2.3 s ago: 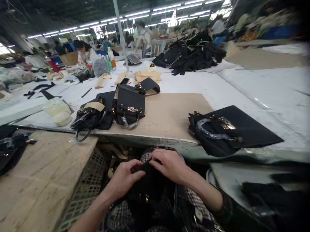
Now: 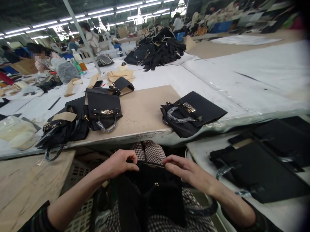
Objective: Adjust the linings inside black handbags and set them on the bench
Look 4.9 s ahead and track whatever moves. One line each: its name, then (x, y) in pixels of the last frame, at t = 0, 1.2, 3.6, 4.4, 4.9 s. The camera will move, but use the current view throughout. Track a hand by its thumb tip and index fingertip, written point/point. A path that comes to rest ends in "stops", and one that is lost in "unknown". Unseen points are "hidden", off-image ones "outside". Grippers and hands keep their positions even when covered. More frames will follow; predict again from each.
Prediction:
black handbag with gold hardware: (151, 197) (149, 196) (162, 167) (169, 186) (170, 186)
left hand: (139, 168)/(135, 165) (137, 169)/(132, 171) (160, 159)/(157, 157) (151, 157)/(148, 158) (150, 156)/(147, 158)

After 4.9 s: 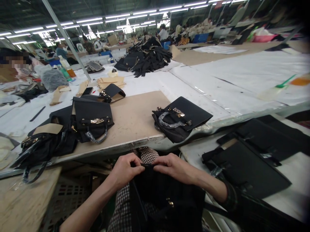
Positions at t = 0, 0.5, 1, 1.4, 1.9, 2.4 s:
black handbag with gold hardware: (165, 200) (165, 203) (154, 205) (151, 208) (149, 216) (148, 213)
left hand: (143, 167)/(140, 170) (145, 168)/(138, 168) (136, 187)/(140, 179) (137, 181)/(138, 185) (134, 181)/(125, 188) (125, 186)/(120, 196)

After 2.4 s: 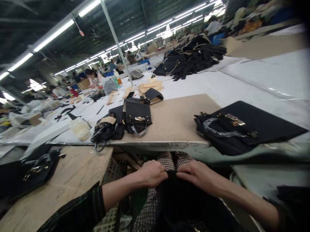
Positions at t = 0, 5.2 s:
right hand: (176, 173)/(188, 182) (184, 172)/(177, 169)

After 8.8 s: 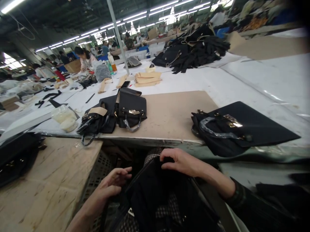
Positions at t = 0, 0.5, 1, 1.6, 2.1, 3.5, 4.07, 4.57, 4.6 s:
black handbag with tan inner panels: (162, 197) (160, 198) (159, 201) (164, 203) (165, 205) (166, 205) (162, 202) (163, 196) (164, 195)
left hand: (124, 187)/(128, 176) (136, 178)/(133, 183) (136, 181)/(134, 177) (133, 183)/(135, 183) (134, 184)/(136, 183) (137, 184)/(139, 189) (138, 180)/(135, 176) (139, 178)/(141, 175) (139, 178)/(141, 174)
right hand: (163, 167)/(162, 164) (159, 162)/(163, 163) (158, 162)/(162, 164) (162, 169)/(168, 170) (163, 168)/(169, 171) (163, 165)/(169, 169) (161, 164)/(166, 165) (158, 160)/(162, 160) (158, 160)/(162, 160)

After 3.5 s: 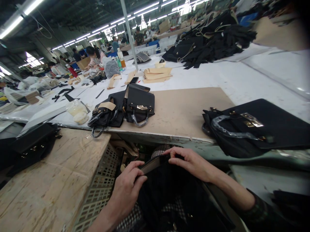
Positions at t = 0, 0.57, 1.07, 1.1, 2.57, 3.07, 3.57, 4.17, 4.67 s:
black handbag with tan inner panels: (172, 197) (167, 194) (169, 188) (169, 188) hidden (167, 194) (168, 189) (170, 199) (181, 205)
left hand: (143, 175)/(145, 180) (144, 171)/(141, 168) (145, 170)/(147, 167) (145, 170)/(147, 167) unknown
right hand: (170, 160)/(176, 164) (167, 158)/(172, 160) (165, 155)/(169, 156) (165, 154)/(169, 155) (185, 139)/(183, 137) (172, 163)/(166, 162) (171, 160)/(166, 159) (223, 219)/(227, 187) (231, 209)/(213, 183)

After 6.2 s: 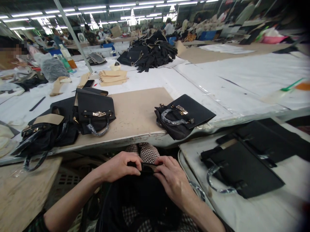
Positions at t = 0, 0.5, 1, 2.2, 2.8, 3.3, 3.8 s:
black handbag with tan inner panels: (143, 197) (147, 196) (152, 194) (141, 194) (142, 200) (148, 205) (153, 209)
left hand: (142, 174)/(141, 174) (143, 169)/(140, 170) (142, 164)/(136, 166) (129, 171)/(130, 175) (125, 168)/(120, 178) (127, 172)/(119, 182) (135, 172)/(126, 180)
right hand: (158, 172)/(155, 174) (159, 168)/(160, 173) (166, 169)/(164, 170) (143, 167)/(147, 174) (131, 169)/(135, 173) (166, 176)/(176, 187) unknown

